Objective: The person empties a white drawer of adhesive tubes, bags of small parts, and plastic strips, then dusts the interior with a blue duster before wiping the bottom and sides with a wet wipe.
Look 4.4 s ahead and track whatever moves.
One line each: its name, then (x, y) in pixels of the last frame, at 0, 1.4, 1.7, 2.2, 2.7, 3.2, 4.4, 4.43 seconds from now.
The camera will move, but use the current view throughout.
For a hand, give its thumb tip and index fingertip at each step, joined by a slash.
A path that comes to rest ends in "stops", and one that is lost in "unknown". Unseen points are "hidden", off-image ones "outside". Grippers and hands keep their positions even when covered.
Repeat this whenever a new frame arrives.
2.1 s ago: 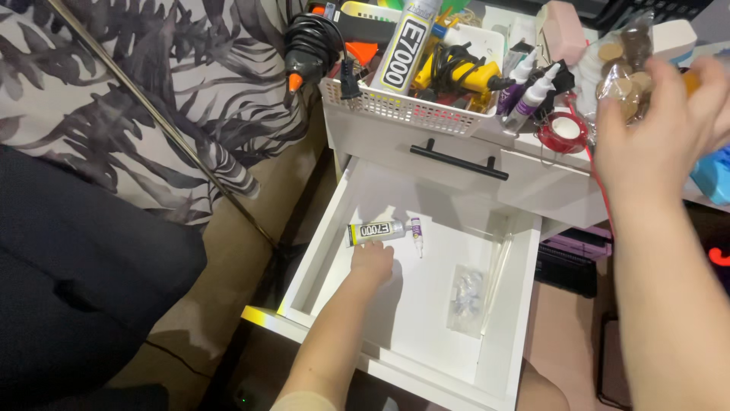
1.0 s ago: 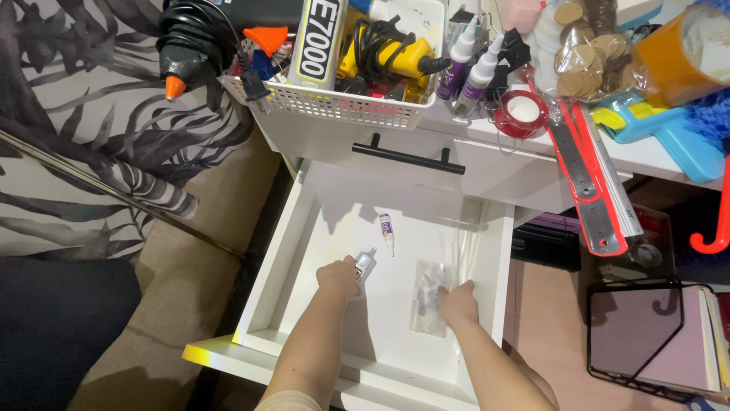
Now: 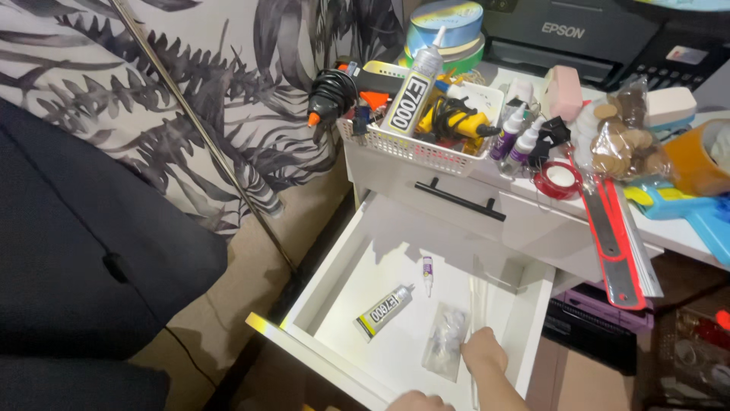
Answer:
bundle of clear glue sticks: (477, 320) (424, 369) (457, 393) (497, 404) (471, 376) outside (426, 337) (435, 328)
left hand: outside (456, 383)/(448, 353) outside/(475, 402) outside outside outside (444, 398)/(443, 366) (446, 409)/(450, 376)
right hand: (469, 353)/(482, 348) outside outside outside outside outside outside/(462, 376) (460, 404)/(467, 373)

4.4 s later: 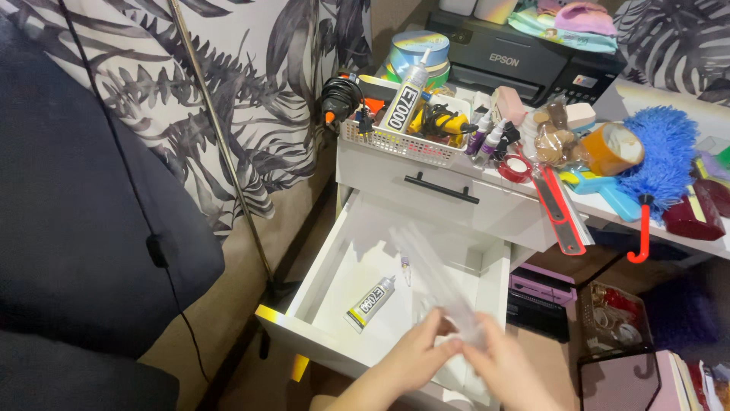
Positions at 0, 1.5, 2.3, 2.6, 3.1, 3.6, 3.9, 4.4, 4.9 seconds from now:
bundle of clear glue sticks: (439, 291) (513, 109) hidden hidden (506, 116) stops
clear zip bag of small silvery parts: (427, 324) (427, 324) (425, 322) (425, 329) (442, 315) (459, 327) (460, 358) (474, 349) (481, 350)
left hand: (460, 348)/(456, 327) (407, 376)/(412, 361) (424, 397)/(403, 378) (422, 399)/(400, 376) (429, 407)/(409, 370) (426, 337)/(432, 338) (460, 368)/(456, 351) (465, 365)/(455, 340) (455, 357)/(454, 337)
right hand: (463, 354)/(463, 330) (531, 106)/(535, 102) (420, 308)/(439, 302) (418, 335)/(430, 327) (452, 312)/(451, 320) (483, 334)/(475, 330) (496, 348)/(458, 342) (522, 366)/(502, 345) (581, 387)/(606, 374)

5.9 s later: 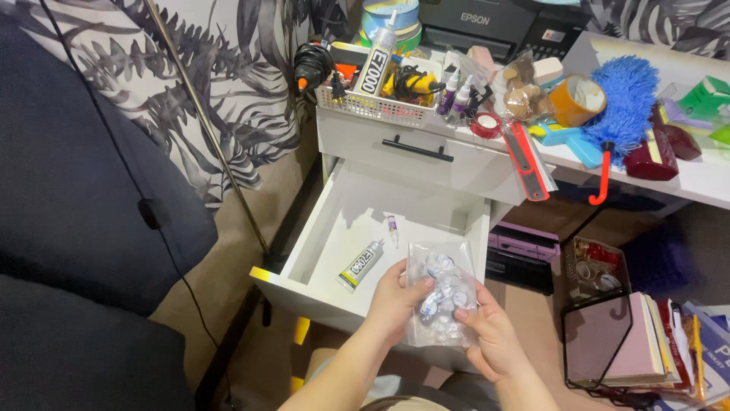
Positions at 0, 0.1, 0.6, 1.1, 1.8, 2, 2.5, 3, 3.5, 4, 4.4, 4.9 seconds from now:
silver E7000 glue tube with yellow end: (362, 264) (362, 264) (362, 264) (362, 264) (362, 264) (362, 264) (359, 270) (382, 224) (370, 275) (434, 115) (369, 67) (371, 67)
small purple and white glue tube: (392, 228) (392, 228) (392, 228) (392, 228) (392, 228) (392, 228) (392, 228) (393, 218) (368, 260) (427, 93) (406, 90) (380, 87)
clear zip bag of small silvery parts: (440, 295) (440, 294) (459, 280) (489, 153) (410, 57) (418, 55) stops
left hand: (435, 288)/(425, 268) (435, 288)/(429, 270) (410, 275)/(406, 262) (371, 287)/(354, 282) (368, 283)/(352, 286) (368, 282)/(353, 286) (372, 289)/(358, 290) (367, 296)/(355, 301) (366, 292)/(354, 299) (364, 288)/(353, 298) stops
right hand: (457, 317)/(459, 280) (455, 318)/(458, 282) (466, 307)/(477, 275) (501, 180)/(509, 148) (424, 55)/(437, 41) (409, 69)/(418, 54) (371, 264)/(357, 252) (378, 237)/(392, 227) (386, 278)/(371, 267) (448, 135)/(440, 99) (380, 82)/(374, 51) (378, 82)/(386, 73)

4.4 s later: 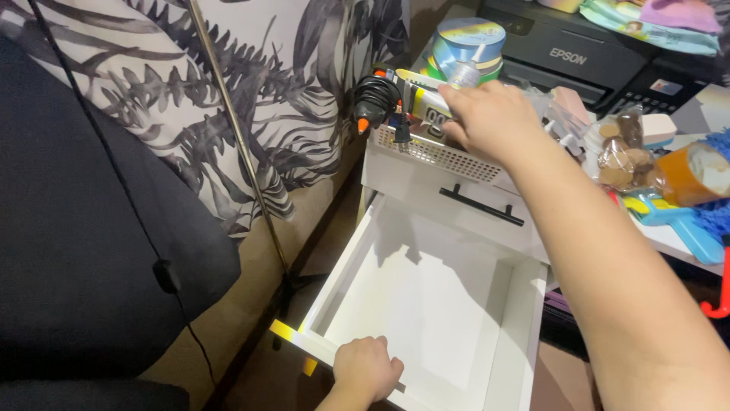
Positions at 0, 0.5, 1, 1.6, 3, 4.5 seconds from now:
silver E7000 glue tube with yellow end: (433, 111) (436, 111) (452, 88) (419, 105) (462, 91) (462, 91)
small purple and white glue tube: (481, 151) (448, 141) (419, 133) stops
blue duster with red hook handle: (716, 194) (716, 194) (716, 194) (716, 194) outside (406, 301)
left hand: (393, 364)/(379, 369) (392, 363)/(378, 368) (391, 363)/(378, 368) (389, 364)/(376, 366) (394, 364)/(378, 367) (381, 349)/(378, 333)
right hand: (447, 134)/(445, 96) (446, 134)/(455, 124) (479, 112)/(465, 87) (452, 107)/(422, 83) (672, 213)/(674, 204) (478, 326)/(475, 322)

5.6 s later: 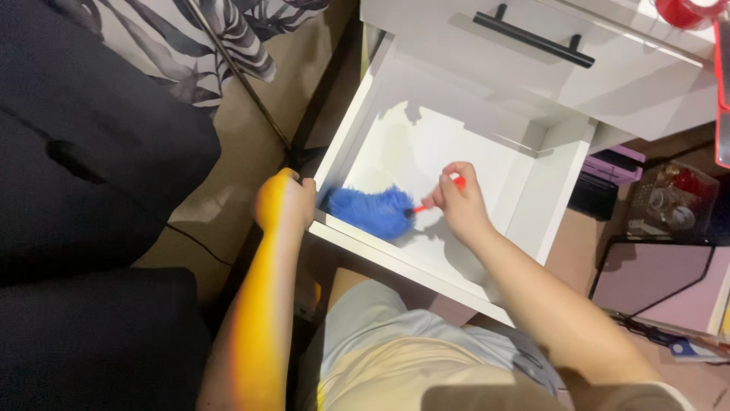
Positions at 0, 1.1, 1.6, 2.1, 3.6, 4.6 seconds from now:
blue duster with red hook handle: (372, 212) (493, 263) (522, 160) (485, 167) (358, 199) (511, 229)
right hand: (448, 184)/(447, 178) (564, 270)/(553, 269) (506, 202)/(507, 196) (491, 212)/(489, 210) (425, 186)/(413, 194) (548, 245)/(550, 247)

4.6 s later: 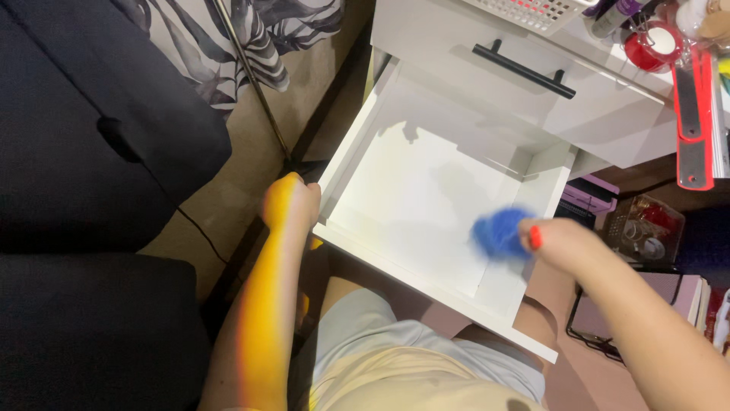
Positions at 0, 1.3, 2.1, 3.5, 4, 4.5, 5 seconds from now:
blue duster with red hook handle: (503, 234) (417, 251) (555, 334) (441, 191) (420, 160) (445, 185) (439, 259)
left hand: (304, 193)/(302, 200) (309, 181)/(301, 192) (335, 210)/(324, 210) (435, 310)/(432, 288) (436, 304)/(431, 289) (433, 307)/(429, 293) (432, 303)/(424, 287)
right hand: (535, 255)/(537, 257) (522, 214)/(519, 241) (699, 359)/(651, 368) (439, 250)/(443, 251) (447, 212)/(437, 205) (481, 252)/(457, 231) (489, 259)/(482, 268)

